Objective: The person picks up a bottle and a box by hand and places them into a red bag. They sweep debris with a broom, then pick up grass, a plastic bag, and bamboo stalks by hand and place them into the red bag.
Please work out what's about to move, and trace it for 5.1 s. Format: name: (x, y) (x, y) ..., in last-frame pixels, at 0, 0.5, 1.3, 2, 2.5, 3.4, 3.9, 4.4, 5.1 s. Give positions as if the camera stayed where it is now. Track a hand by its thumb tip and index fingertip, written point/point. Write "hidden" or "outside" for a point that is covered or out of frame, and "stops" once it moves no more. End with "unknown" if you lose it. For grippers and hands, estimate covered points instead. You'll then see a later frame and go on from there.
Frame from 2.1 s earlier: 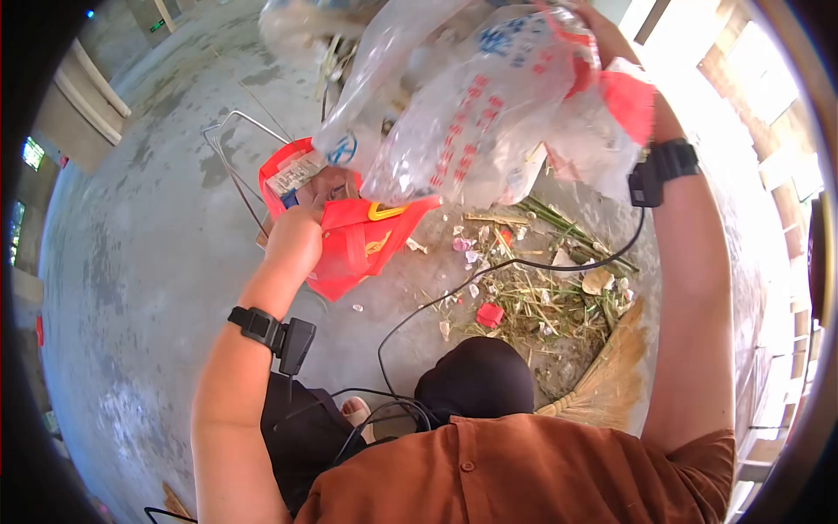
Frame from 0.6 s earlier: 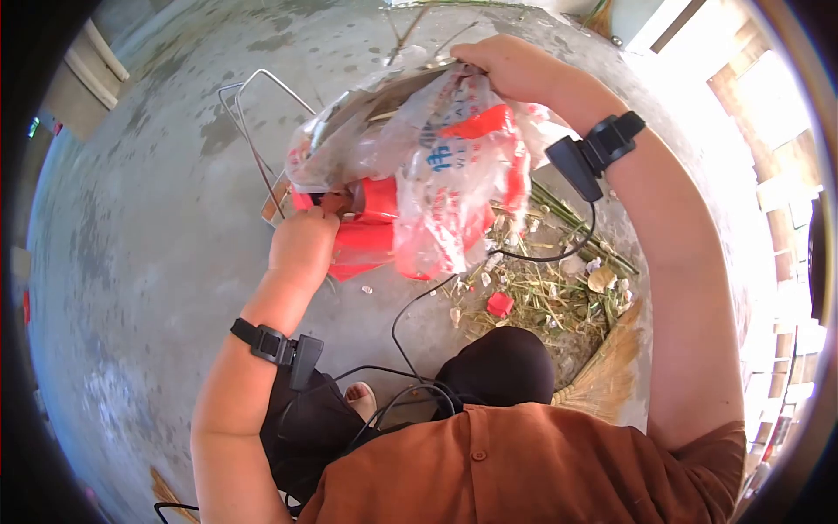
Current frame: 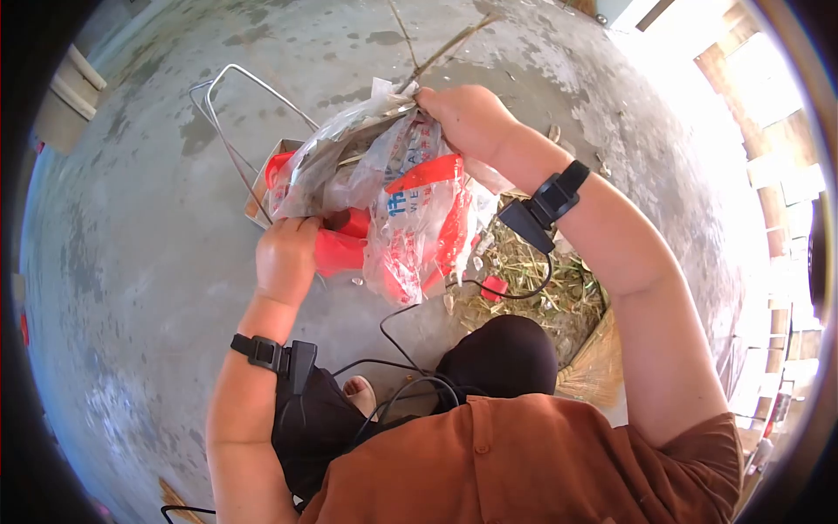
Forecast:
red bag with gold lettering: (338, 242) (344, 229) (339, 262) stops
bundle of clear plastic bags and twigs: (386, 183) (389, 156) (361, 187) (373, 213) (389, 220) (411, 193) (382, 205) (359, 217) (370, 227)
left hand: (313, 236)/(317, 222) (314, 216)/(321, 202) (285, 139)/(278, 136) (360, 167)/(364, 156) (367, 183)/(391, 174) (325, 226)/(355, 195) (298, 233)/(318, 209) (302, 234)/(315, 207) (295, 245)/(303, 191)
right hand: (439, 114)/(427, 106) (443, 78)/(427, 71) (459, 165)/(445, 147) (438, 216)/(433, 201) (441, 234)/(439, 221) (416, 103)/(408, 64) (470, 228)/(456, 159) (420, 217)/(417, 207) (376, 200)/(364, 193)

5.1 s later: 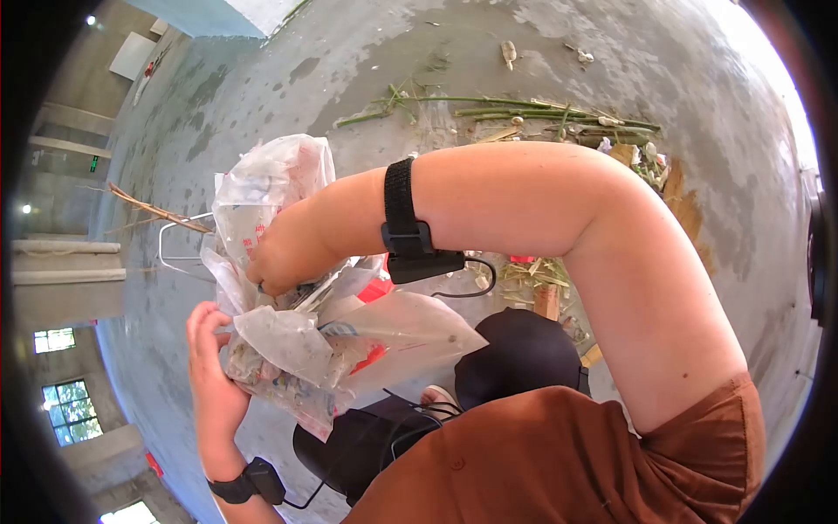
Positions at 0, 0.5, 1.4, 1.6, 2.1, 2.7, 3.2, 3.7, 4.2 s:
red bag with gold lettering: (373, 286) (365, 282) (350, 274) (340, 275) (354, 293) (368, 279) (372, 280) (377, 260) (371, 270)
bundle of clear plastic bags and twigs: (301, 308) (314, 330) (306, 347) (302, 348) (279, 344) (275, 321) (270, 299) (289, 275) (305, 277)
left hand: (252, 354)/(234, 318) (282, 379)/(239, 278) (267, 381)/(262, 354) (260, 383)/(255, 359) (245, 393)/(230, 363) (241, 367)/(233, 345) (238, 328)/(235, 317) (253, 307)/(238, 267) (278, 302)/(273, 297)
right hand: (292, 286)/(284, 282) (283, 308)/(263, 297) (383, 262)/(379, 262) (372, 290)/(373, 293) (349, 256)/(354, 255) (344, 249)/(354, 245) (338, 244)/(342, 246) (355, 204)/(358, 212) (347, 217)/(355, 218)

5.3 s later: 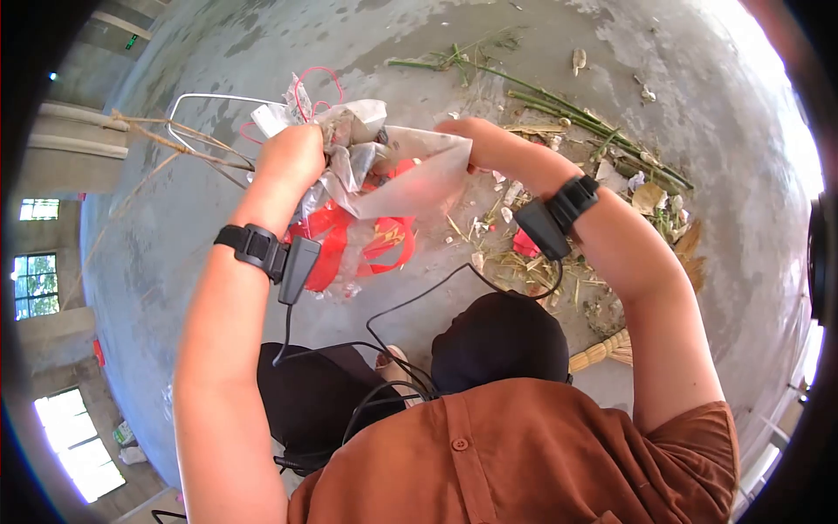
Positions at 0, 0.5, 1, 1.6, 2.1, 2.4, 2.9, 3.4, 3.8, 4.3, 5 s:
red bag with gold lettering: (373, 229) (394, 195) (381, 190) (393, 201) (407, 202) (388, 204) (401, 213) (388, 194) (375, 162) (438, 131) (440, 137)
bundle of clear plastic bags and twigs: (343, 160) (343, 168) (327, 156) (316, 161) (326, 166) (320, 163) (342, 145) (309, 129) (297, 68) (393, 44) (392, 54)
straw broom: (689, 255) (689, 255) (689, 255) (689, 255) (689, 255) (689, 255) (689, 255) (689, 255) (689, 255) (749, 279) (755, 272)
pile of grass and paper scraps: (589, 196) (589, 196) (589, 196) (589, 196) (589, 196) (589, 196) (589, 196) (589, 196) (589, 196) (589, 196) (612, 224)
left hand: (313, 151)/(311, 146) (335, 182)/(335, 137) (311, 193)/(319, 180) (358, 205)/(362, 202) (387, 230)/(380, 242) (370, 208)/(375, 228) (370, 197)/(377, 209) (350, 178)/(340, 175) (300, 116)/(306, 105) (354, 119)/(373, 103) (355, 123)/(380, 105)
right hand: (430, 146)/(420, 146) (379, 171)/(390, 198) (393, 209)/(403, 219) (412, 261)/(437, 251) (431, 208)/(428, 216) (423, 199)/(420, 208) (433, 189)/(429, 200) (501, 139)/(490, 120) (603, 351)/(611, 367) (608, 378)/(620, 385) (646, 353)/(669, 334)

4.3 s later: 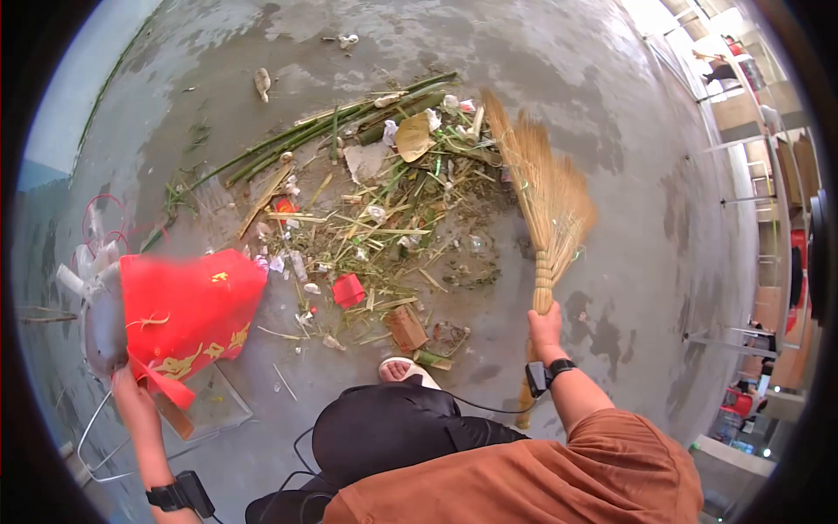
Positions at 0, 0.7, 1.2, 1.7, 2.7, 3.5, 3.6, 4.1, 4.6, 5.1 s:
red bag with gold lettering: (187, 314) (189, 323) (179, 335) (182, 320) (175, 332) (183, 382) (186, 388) (188, 390) (210, 410) (203, 394)
bundle of clear plastic bags and twigs: (101, 299) (107, 308) (104, 318) (104, 313) (102, 323) (114, 357) (115, 360) (110, 356) (134, 363) (137, 364)
straw broom: (550, 216) (520, 224) hidden (450, 33) hidden (220, 108) (181, 146) (137, 439) (314, 145) (280, 143)
thick green bamboo pieces: (397, 119) (397, 119) (397, 119) (397, 119) (397, 119) (397, 119) (397, 119) (397, 119) (397, 119) (372, 223)
pile of grass and paper scraps: (386, 216) (382, 219) (328, 304) (334, 262) (340, 301) (327, 278) (327, 278) (335, 312) (317, 309) (317, 309)
left hand: (139, 379)/(134, 356) (142, 381)/(139, 353) (140, 383)/(138, 356) (141, 384)/(136, 356) (140, 385)/(135, 364) (149, 433)/(145, 419) (149, 433)/(143, 417) (149, 437)/(141, 419) (162, 461)/(156, 445) (165, 461)/(155, 447)
right hand: (531, 310)/(549, 301) (536, 276)/(545, 232) (566, 391)/(564, 332) (494, 108)/(510, 72) (581, 376)/(554, 315) (287, 137)/(283, 127) (273, 160)/(260, 143) (470, 302)/(406, 265) (489, 169)/(463, 137) (377, 228)/(375, 218)

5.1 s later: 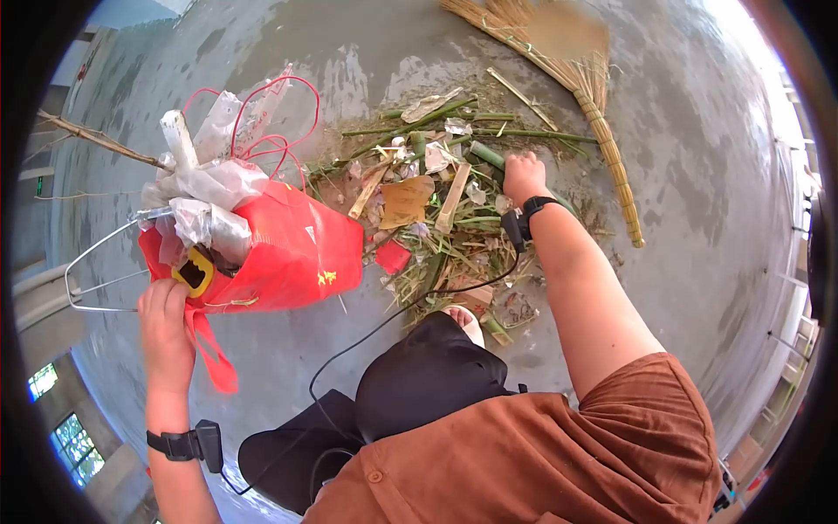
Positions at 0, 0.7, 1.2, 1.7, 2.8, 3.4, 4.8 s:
red bag with gold lettering: (275, 252) (238, 260) (253, 270) (256, 268) (251, 283) (236, 290) (248, 278)
bundle of clear plastic bags and twigs: (212, 190) (210, 170) (180, 185) (169, 195) (166, 172) (168, 177) (209, 102)
thick green bamboo pieces: (511, 170) (524, 97) (110, 133) (150, 158) (173, 155) (176, 142) (137, 205)
left hand: (185, 308)/(183, 288) (197, 297)/(199, 282) (207, 303)/(218, 281) (212, 306)/(227, 285) (194, 286)/(202, 273) (195, 287)/(199, 267) (201, 298)/(193, 278)
right hand: (512, 177)/(513, 167) (513, 102)/(524, 86) (71, 119)/(106, 56) (119, 151)/(138, 111) (148, 172)/(172, 129) (162, 187)/(181, 143) (124, 224)/(143, 187)

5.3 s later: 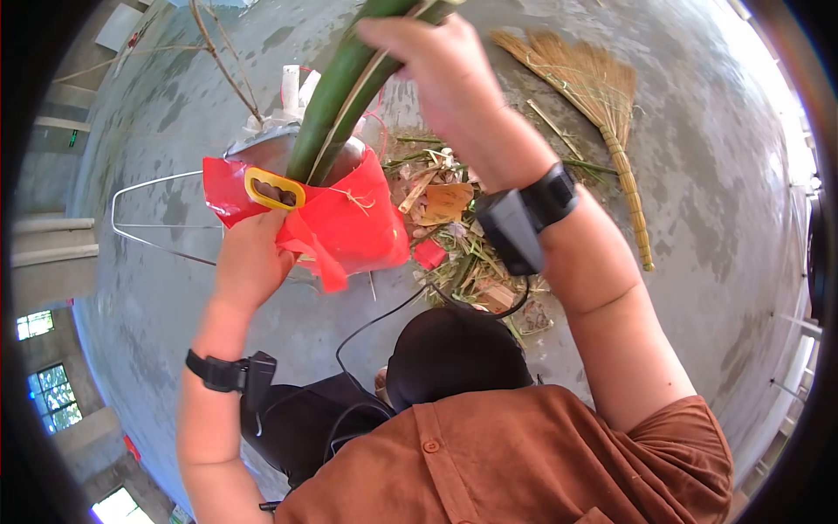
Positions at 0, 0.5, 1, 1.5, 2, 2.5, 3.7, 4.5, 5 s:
red bag with gold lettering: (327, 220) (330, 235) (327, 235) (330, 229) (321, 242) (333, 230) (325, 224) (321, 215) (322, 169)
bundle of clear plastic bags and twigs: (284, 128) (272, 146) (264, 150) (247, 156) (273, 130) (292, 116) (342, 121) (295, 120) (370, 146)
thick green bamboo pieces: (351, 85) (373, 88) (350, 93) (304, 158) (270, 189) (311, 171) (333, 212) (239, 176) (336, 218)
left hand: (294, 242)/(285, 217) (294, 257)/(310, 254) (291, 275)/(316, 240) (319, 260)/(324, 239) (296, 256)/(287, 264) (304, 245)/(297, 247) (282, 223)/(277, 227) (217, 194)/(224, 194) (282, 180)/(285, 182)
right hand: (365, 32)/(366, 29) outside outside (289, 158)/(294, 138) (271, 214)/(269, 187) (293, 200)/(314, 176) (326, 208)/(329, 196) (545, 234)/(540, 232) (506, 200)/(509, 204)

